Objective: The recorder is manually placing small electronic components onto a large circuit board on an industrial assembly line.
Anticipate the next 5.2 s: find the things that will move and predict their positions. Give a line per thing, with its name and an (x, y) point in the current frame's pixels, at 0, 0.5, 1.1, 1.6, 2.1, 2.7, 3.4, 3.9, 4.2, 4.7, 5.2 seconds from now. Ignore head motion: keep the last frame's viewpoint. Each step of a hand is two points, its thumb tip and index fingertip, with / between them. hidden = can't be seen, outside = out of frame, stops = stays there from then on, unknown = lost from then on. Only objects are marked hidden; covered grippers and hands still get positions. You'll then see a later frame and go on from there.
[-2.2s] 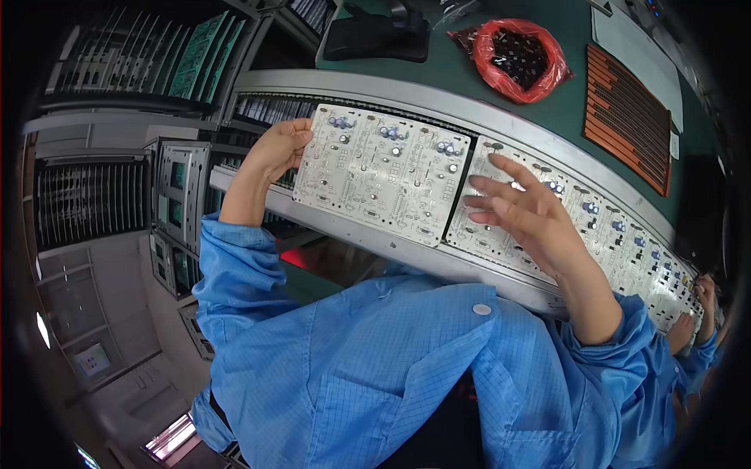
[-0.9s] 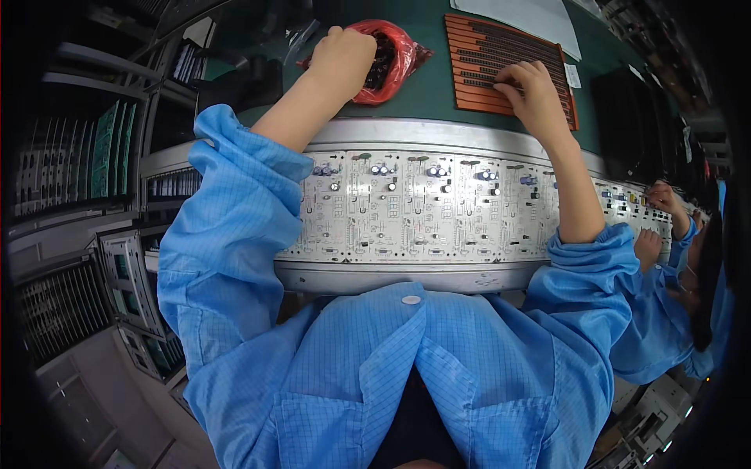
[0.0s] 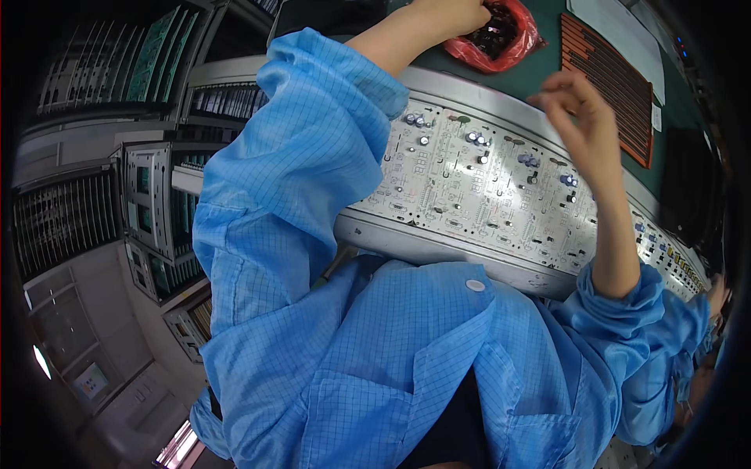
small black capacitor: hidden hidden hidden (429, 101) (422, 108) (386, 146) (370, 168) (383, 168) (388, 169) (385, 176) (388, 187)
small black chip: (541, 97) (442, 134) (437, 132) (436, 132) (436, 133) (436, 134) (429, 133) hidden hidden hidden hidden
left hand: (478, 5)/(472, 1) (490, 19)/(491, 15) (472, 22)/(466, 11) (424, 103)/(430, 97) (410, 112)/(416, 108) (381, 151)/(378, 146) (362, 176)/(364, 168) (372, 175)/(377, 163) (379, 171)/(383, 163) (378, 177)/(382, 174) (381, 187)/(384, 179)
right hand: (549, 101)/(551, 86) (453, 141)/(451, 130) (448, 141)/(447, 131) (447, 139)/(447, 130) (449, 137)/(448, 129) (449, 137)/(446, 131) (464, 148)/(450, 138) (587, 91)/(587, 82) (589, 88)/(588, 78) (595, 81)/(591, 68) (557, 155)/(550, 126)

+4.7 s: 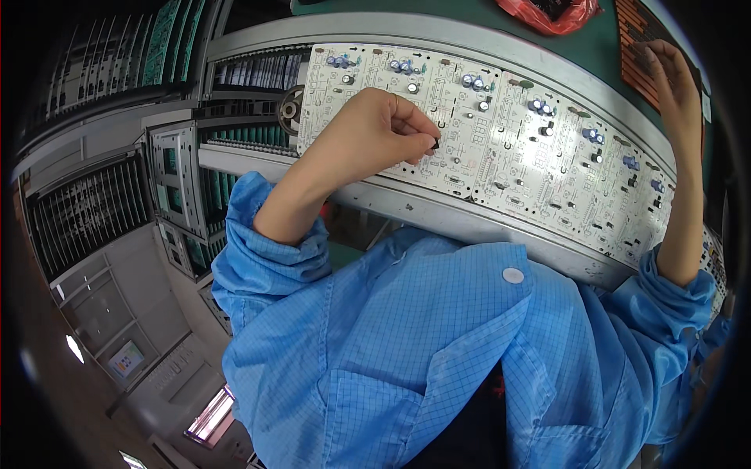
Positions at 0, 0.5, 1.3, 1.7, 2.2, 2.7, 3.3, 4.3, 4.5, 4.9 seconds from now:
small black capacitor: hidden hidden hidden hidden hidden hidden (525, 17) (385, 111) (383, 119) (400, 140)
small black chip: hidden (619, 118) (599, 129) (580, 136) (536, 153) (533, 157) (537, 149) (432, 78) stops
left hand: (427, 146)/(431, 142) (431, 157)/(434, 148) (427, 161)/(430, 153) (432, 164)/(444, 153) outside outside (526, 19)/(528, 8) (368, 123)/(368, 107) (368, 130)/(369, 114) (383, 149)/(386, 137)
right hand: (652, 56)/(646, 40) (629, 134)/(621, 100) (604, 144)/(598, 113) (586, 147)/(579, 123) (544, 162)/(539, 148) (541, 170)/(533, 154) (542, 161)/(536, 144) (445, 81)/(442, 69) stops

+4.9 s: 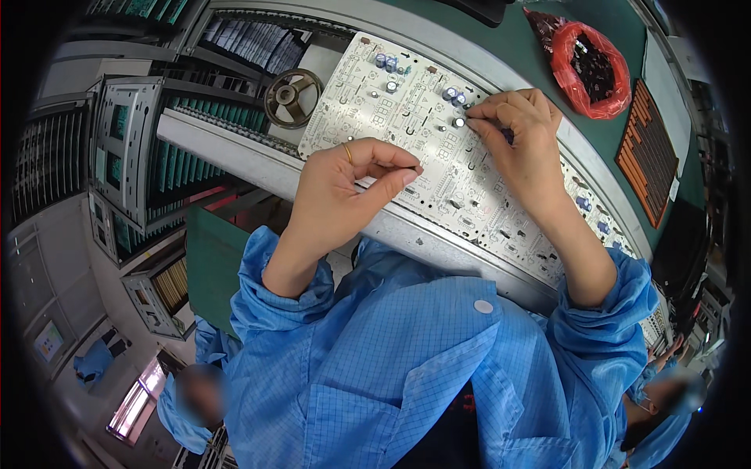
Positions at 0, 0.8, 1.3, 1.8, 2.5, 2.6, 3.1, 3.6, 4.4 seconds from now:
white circuit board panel: (437, 148) (437, 148) (432, 151) (457, 162) (479, 171) stops
small black capacitor: (419, 168) (465, 198) stops
small black chip: (467, 116) (473, 118) (534, 186) (556, 191) (533, 163) (524, 155) (508, 148) stops
left hand: (411, 178)/(415, 164) (387, 170)/(391, 159) (353, 147)/(358, 138) (371, 154)/(377, 147) (408, 188)/(415, 185) (428, 218)/(437, 214) (439, 249)/(448, 239) (437, 250)/(448, 241) (434, 243)/(447, 236)
right hand: (477, 126)/(478, 115) (484, 130)/(487, 117) (534, 204)/(539, 187) (556, 206)/(561, 196) (537, 176)/(543, 166) (531, 167)/(537, 156) (515, 161)/(518, 148) (514, 166)/(519, 152) (528, 176)/(528, 160)

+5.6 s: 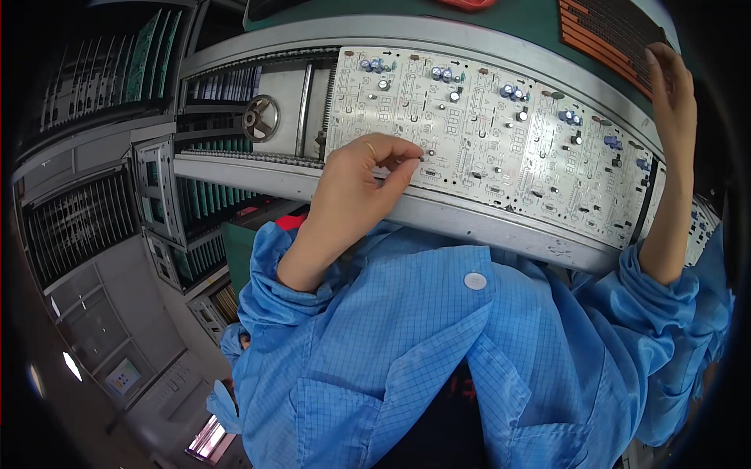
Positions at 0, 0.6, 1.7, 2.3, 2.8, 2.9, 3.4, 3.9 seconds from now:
small black capacitor: hidden hidden hidden hidden hidden hidden (436, 9) (402, 22)
left hand: (412, 164)/(417, 154) (402, 160)/(410, 149) (405, 166)/(413, 154) outside outside outside outside/(431, 3) (397, 24)/(400, 24)
right hand: (650, 59)/(648, 45) (633, 140)/(635, 116) (611, 142)/(612, 123) (565, 162)/(562, 142) (544, 153)/(541, 135) (535, 152)/(535, 133) (491, 134)/(493, 116) (452, 91)/(448, 77)

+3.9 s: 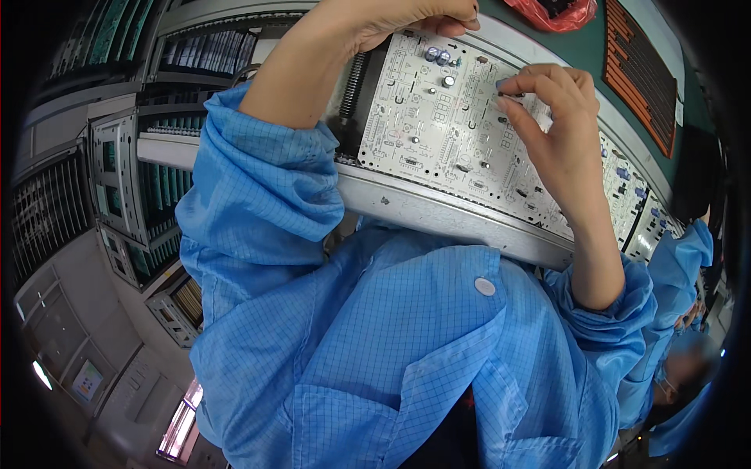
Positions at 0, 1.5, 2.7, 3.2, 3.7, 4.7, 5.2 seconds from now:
small black capacitor: (476, 16) (459, 15) (417, 140) (413, 146) (412, 152) hidden hidden
left hand: (473, 17)/(471, 16) (459, 22)/(453, 18) (410, 143)/(408, 132) (404, 151)/(405, 139) (404, 156)/(409, 139) (350, 93)/(366, 95) (487, 43)/(505, 43)
right hand: (514, 103)/(514, 88) (480, 98)/(480, 79) (624, 137)/(625, 120) (625, 156)/(626, 139) (615, 173)/(615, 155) (416, 276)/(415, 265) (423, 281)/(419, 269)

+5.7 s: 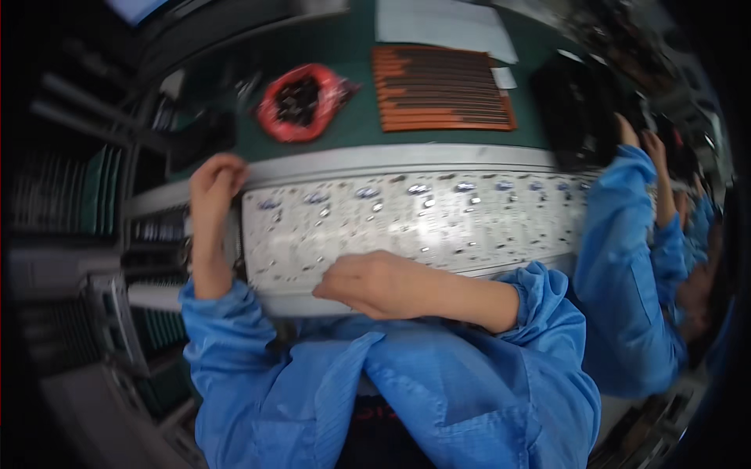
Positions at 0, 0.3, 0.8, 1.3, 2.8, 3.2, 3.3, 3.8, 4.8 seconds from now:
green disc components: hidden hidden hidden hidden (362, 173) (363, 171) (371, 136) (338, 149) hidden
left hand: (231, 169)/(241, 165) (228, 175)/(231, 174) (231, 180)/(236, 181) (234, 176)/(239, 177) (241, 174)/(251, 168) (241, 174)/(252, 169) (241, 175)/(252, 170) (246, 173)/(254, 164) (217, 192)/(211, 201)
right hand: (345, 303)/(321, 293) (547, 57)/(544, 42) (543, 90)/(557, 88) (573, 82)/(571, 76) (369, 173)/(369, 166) (367, 167)/(362, 159) (364, 159)/(357, 149) (319, 151)/(315, 155) (311, 193)/(310, 196)

